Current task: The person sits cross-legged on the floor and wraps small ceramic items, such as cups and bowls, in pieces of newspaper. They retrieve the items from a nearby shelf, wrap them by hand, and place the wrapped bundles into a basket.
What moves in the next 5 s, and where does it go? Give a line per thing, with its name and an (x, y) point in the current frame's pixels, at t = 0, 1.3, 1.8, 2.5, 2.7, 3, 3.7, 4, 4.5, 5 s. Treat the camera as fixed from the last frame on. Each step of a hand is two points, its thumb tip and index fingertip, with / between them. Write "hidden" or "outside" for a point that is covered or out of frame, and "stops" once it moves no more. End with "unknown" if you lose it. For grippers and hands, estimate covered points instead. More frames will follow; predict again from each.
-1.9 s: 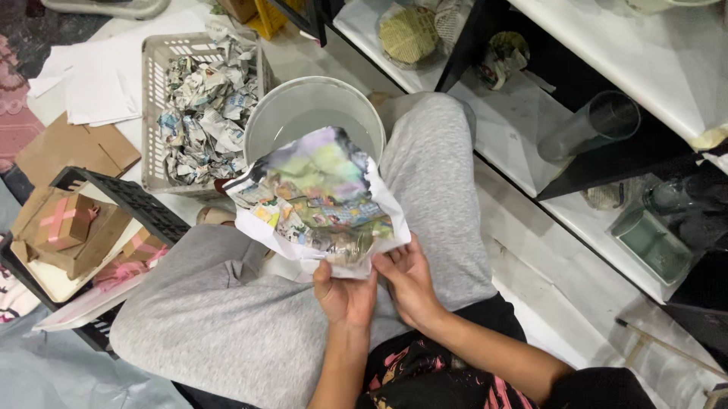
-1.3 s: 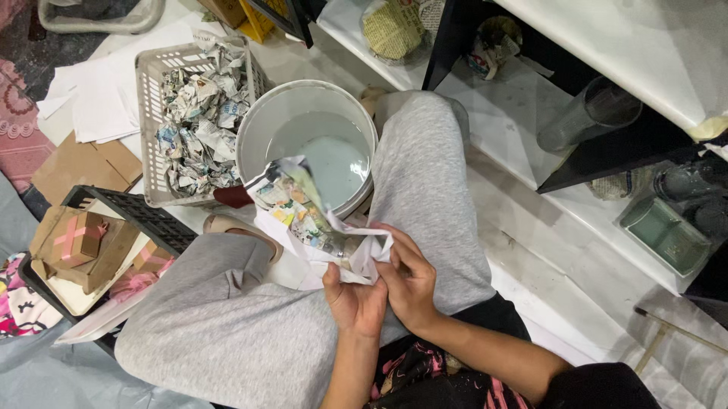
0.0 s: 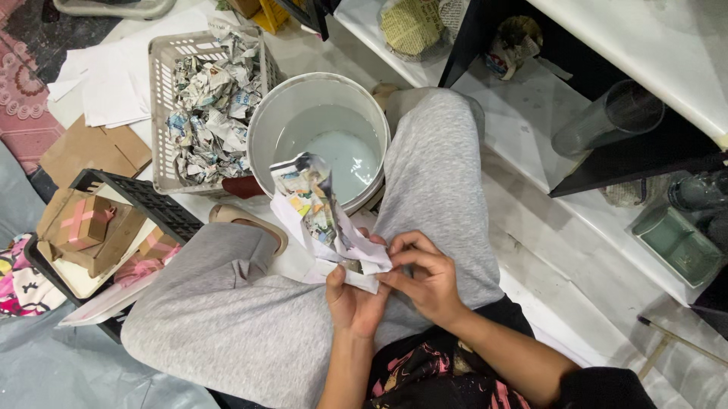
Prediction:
small cup wrapped in white and colourful printed paper: (325, 225) (361, 239) (381, 238) (356, 234) (355, 234) (398, 241) (442, 312) (400, 298) (401, 317) (406, 304)
left hand: (341, 271)/(358, 230) (369, 281)/(332, 247) (386, 297)/(341, 250) (379, 295)/(325, 257) (382, 291)/(331, 255) (389, 296)/(339, 249) (390, 329)/(387, 256) (354, 319)/(354, 244) (397, 355)/(386, 262) (401, 364)/(409, 294)
right hand: (381, 277)/(385, 266) (388, 309)/(389, 293) (402, 291)/(404, 281) (385, 313)/(376, 299) (379, 324)/(367, 301) (433, 303)/(423, 293) (412, 309)/(391, 288) (407, 323)/(376, 264) (392, 302)/(397, 291) (388, 266)/(406, 275)

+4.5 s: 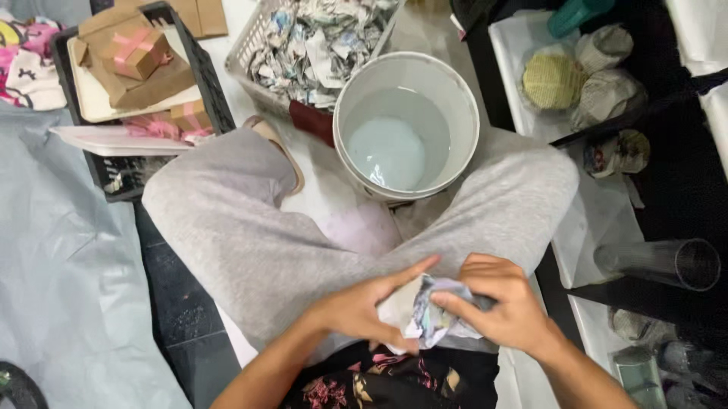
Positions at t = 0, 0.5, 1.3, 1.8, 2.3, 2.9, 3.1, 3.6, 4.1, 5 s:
small cup wrapped in white and colourful printed paper: (430, 311) (432, 301) (410, 314) (410, 335) (412, 301) (394, 287) (394, 280) (418, 275) (427, 266) (422, 269)
left hand: (406, 341)/(432, 256) (407, 351)/(433, 294) (414, 354)/(423, 270) (411, 359)/(431, 290) (425, 332)/(422, 258) (406, 317)/(408, 263) (406, 316)/(394, 243) (420, 314)/(401, 238) (433, 313)/(428, 243) (420, 300)/(425, 234)
right hand: (436, 295)/(444, 288) (434, 260)/(443, 277) (416, 357)/(429, 296) (408, 385)/(429, 342) (407, 354)/(431, 299) (394, 317)/(396, 268) (390, 292)/(401, 255) (424, 250)/(441, 256) (439, 226)/(433, 234) (446, 251)/(402, 227)

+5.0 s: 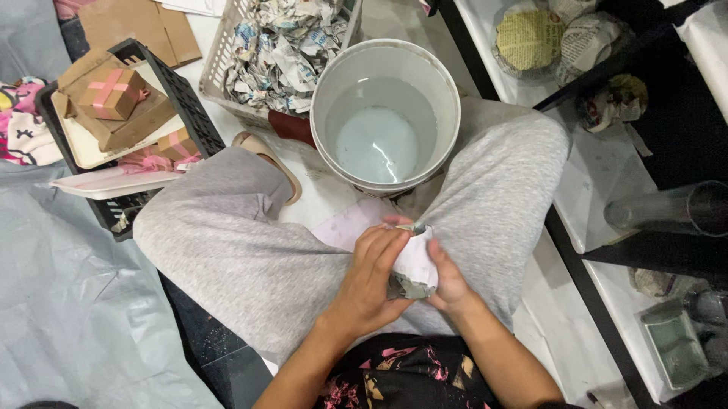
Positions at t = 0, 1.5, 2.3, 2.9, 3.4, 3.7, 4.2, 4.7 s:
small cup wrapped in white and colourful printed paper: (413, 264) (412, 292) (416, 214) (479, 237) (502, 208) (524, 159) (534, 144) (553, 99)
left hand: (418, 295)/(403, 231) (401, 342)/(396, 273) (432, 243)/(417, 171) (561, 292)/(572, 218) (568, 261)/(569, 188) (526, 264)/(541, 249) (523, 269)/(533, 259) (528, 274)/(546, 258)
right hand: (435, 241)/(392, 222) (408, 332)/(396, 258) (410, 248)/(473, 189) (499, 265)/(577, 240) (520, 223)/(578, 208) (536, 162)/(589, 164) (541, 158)/(590, 152) (560, 133)/(574, 136)

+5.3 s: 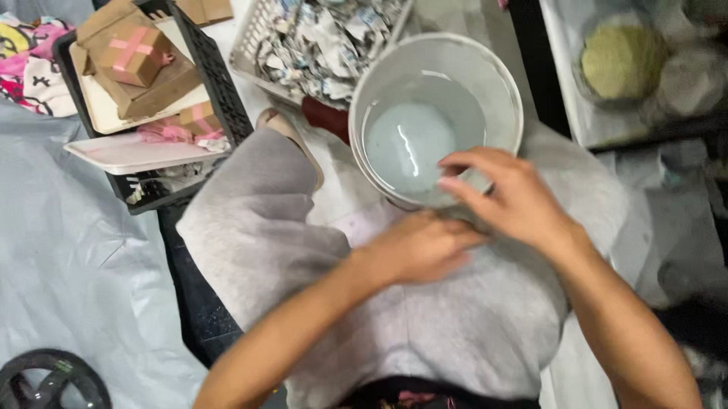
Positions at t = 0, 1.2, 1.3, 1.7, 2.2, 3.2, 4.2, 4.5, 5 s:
crumpled newspaper piece with blue lettering: hidden hidden hidden (424, 102) (419, 90) (402, 124) (427, 86) (463, 92) (461, 100)
left hand: (455, 261)/(477, 242) (370, 106)/(361, 78) (368, 111)/(359, 79) (370, 115)/(364, 85) (369, 114)/(365, 85) (332, 91)/(333, 66) (408, 99)/(400, 48) (410, 120)/(413, 54) (402, 87)/(408, 79)
right hand: (448, 188)/(445, 165) (424, 137)/(427, 128) (431, 131)/(432, 116) (425, 105)/(420, 94) (417, 74)/(423, 60) (397, 134)/(394, 123) (474, 85)/(470, 69) (546, 101)/(537, 86) (488, 146)/(505, 96)

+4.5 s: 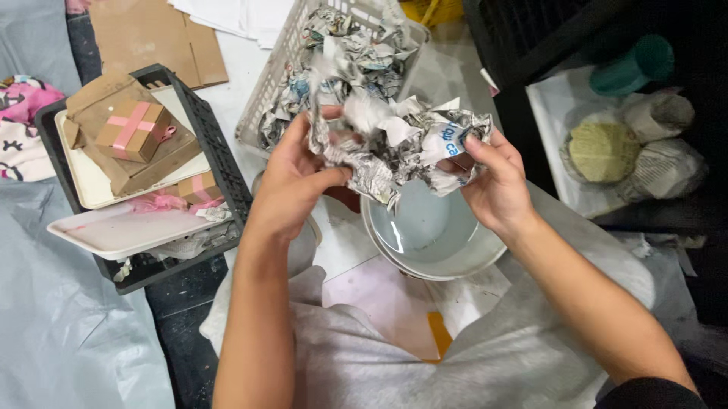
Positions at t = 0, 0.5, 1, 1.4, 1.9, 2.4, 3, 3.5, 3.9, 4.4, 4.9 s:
crumpled newspaper piece with blue lettering: (396, 142) (395, 148) (335, 127) (329, 113) hidden hidden hidden hidden hidden hidden hidden
crumpled newspaper piece with masking tape: hidden hidden hidden hidden hidden (300, 117) (365, 115) (419, 161) (429, 157) (427, 160) (412, 157)
left hand: (351, 179)/(341, 112) (336, 145)/(339, 133) (305, 98)/(284, 77) (314, 125)/(303, 105) (339, 179)/(331, 165) (349, 181)/(339, 167) (359, 114)/(353, 90) (400, 152)/(406, 143) (384, 157)/(401, 127) (422, 170)/(415, 157) (380, 143)/(378, 143)
right hand: (471, 141)/(460, 125) (428, 189)/(434, 138) (335, 145)/(331, 117) (332, 129)/(352, 91) (351, 134)/(353, 128) (314, 125)/(301, 106) (378, 150)/(379, 120) (441, 165)/(448, 168) (483, 147)/(476, 140) (467, 171)/(459, 155) (483, 170)/(471, 172)

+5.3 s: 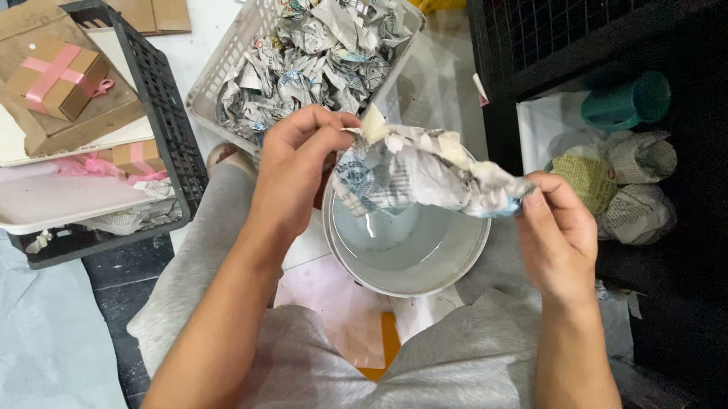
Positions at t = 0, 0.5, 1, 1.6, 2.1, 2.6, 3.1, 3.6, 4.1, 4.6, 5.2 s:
crumpled newspaper piece with masking tape: (423, 170) (424, 192) (424, 192) (421, 228) (423, 214) (428, 221) (411, 227) (417, 227) (343, 156) (290, 153) (257, 78)
crumpled white newspaper scrap with blue print: hidden hidden hidden hidden hidden hidden hidden hidden (345, 97) (321, 87) (345, 73)
left hand: (346, 138)/(346, 142) (412, 170)/(393, 166) (381, 155)/(363, 154) (427, 202)/(431, 186) (420, 178)/(418, 161) (401, 211)/(438, 181) (387, 196)/(412, 172) (394, 201)/(417, 180) (344, 199)/(338, 167) (296, 189)/(277, 151) (316, 143)/(274, 98)
right hand: (534, 195)/(518, 195) (401, 263)/(489, 168) (495, 198)/(513, 195) (471, 221)/(479, 211) (452, 226)/(467, 192) (428, 234)/(443, 201) (452, 247)/(455, 234) (445, 240)/(451, 230) (385, 130)/(380, 117) (320, 86)/(326, 72) (349, 60)/(354, 50)

